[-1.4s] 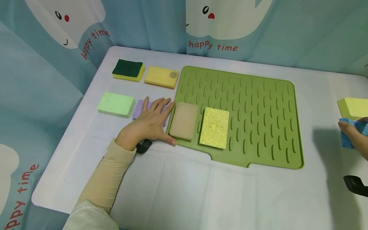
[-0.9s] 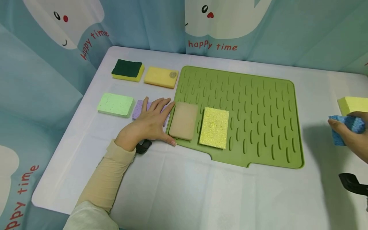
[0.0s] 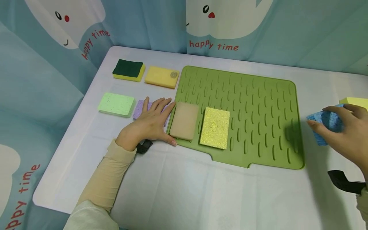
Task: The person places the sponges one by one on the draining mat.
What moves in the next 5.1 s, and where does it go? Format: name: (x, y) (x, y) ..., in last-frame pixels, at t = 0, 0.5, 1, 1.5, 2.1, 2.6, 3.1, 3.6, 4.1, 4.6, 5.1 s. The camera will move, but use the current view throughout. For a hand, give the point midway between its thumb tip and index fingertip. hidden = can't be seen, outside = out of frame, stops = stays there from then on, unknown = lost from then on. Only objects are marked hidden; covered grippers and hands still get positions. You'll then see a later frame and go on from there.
blue sponge: (328, 125) (316, 123) (303, 123) (289, 120) (275, 125) (264, 129) (253, 131) (249, 132) stops
right hand: (328, 115) (315, 115) (300, 118) (284, 122) (270, 131) (259, 135) (248, 137) (245, 137) stops

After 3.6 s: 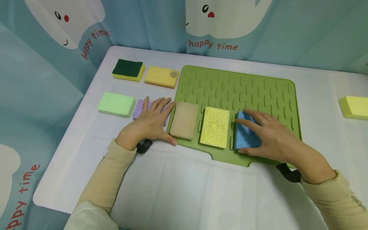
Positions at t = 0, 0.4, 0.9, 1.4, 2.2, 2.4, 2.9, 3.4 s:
right hand: (245, 136) (243, 137) (243, 138) (243, 138) (268, 124) (280, 118) (304, 111) (328, 106)

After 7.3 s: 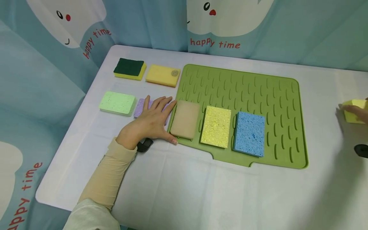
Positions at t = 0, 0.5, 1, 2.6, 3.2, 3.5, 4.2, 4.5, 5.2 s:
thick pale yellow sponge: hidden hidden (351, 112) (315, 118) (301, 126) (295, 130) (287, 134) stops

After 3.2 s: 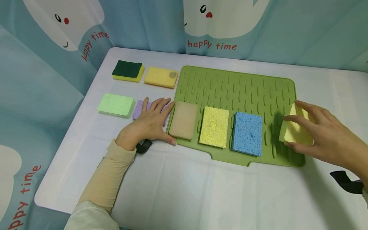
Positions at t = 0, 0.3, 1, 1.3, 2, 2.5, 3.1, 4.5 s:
thick pale yellow sponge: (297, 125) (292, 129) (284, 133) stops
right hand: (294, 133) (288, 137) (280, 137) (280, 137) (288, 131) (292, 131) (292, 132) unknown

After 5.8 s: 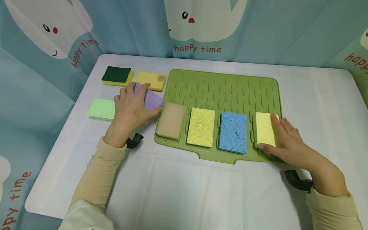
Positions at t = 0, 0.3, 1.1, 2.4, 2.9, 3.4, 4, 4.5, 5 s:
purple sponge: (147, 98) (151, 91) (167, 86) (205, 86) (214, 88) (227, 88) (242, 90) (252, 93) (257, 94)
left hand: (161, 96) (166, 93) (181, 89) (219, 94) (228, 97) (241, 98) (259, 97) (267, 97) (271, 100)

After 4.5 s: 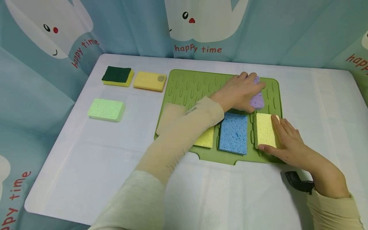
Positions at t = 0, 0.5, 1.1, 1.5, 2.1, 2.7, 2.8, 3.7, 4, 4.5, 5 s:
purple sponge: (252, 93) (257, 94) (265, 94) (266, 94) (264, 93) stops
left hand: (267, 98) (272, 101) (279, 100) (280, 98) (281, 98) (281, 97) (281, 97) (278, 93) (270, 84) (247, 75) (231, 71)

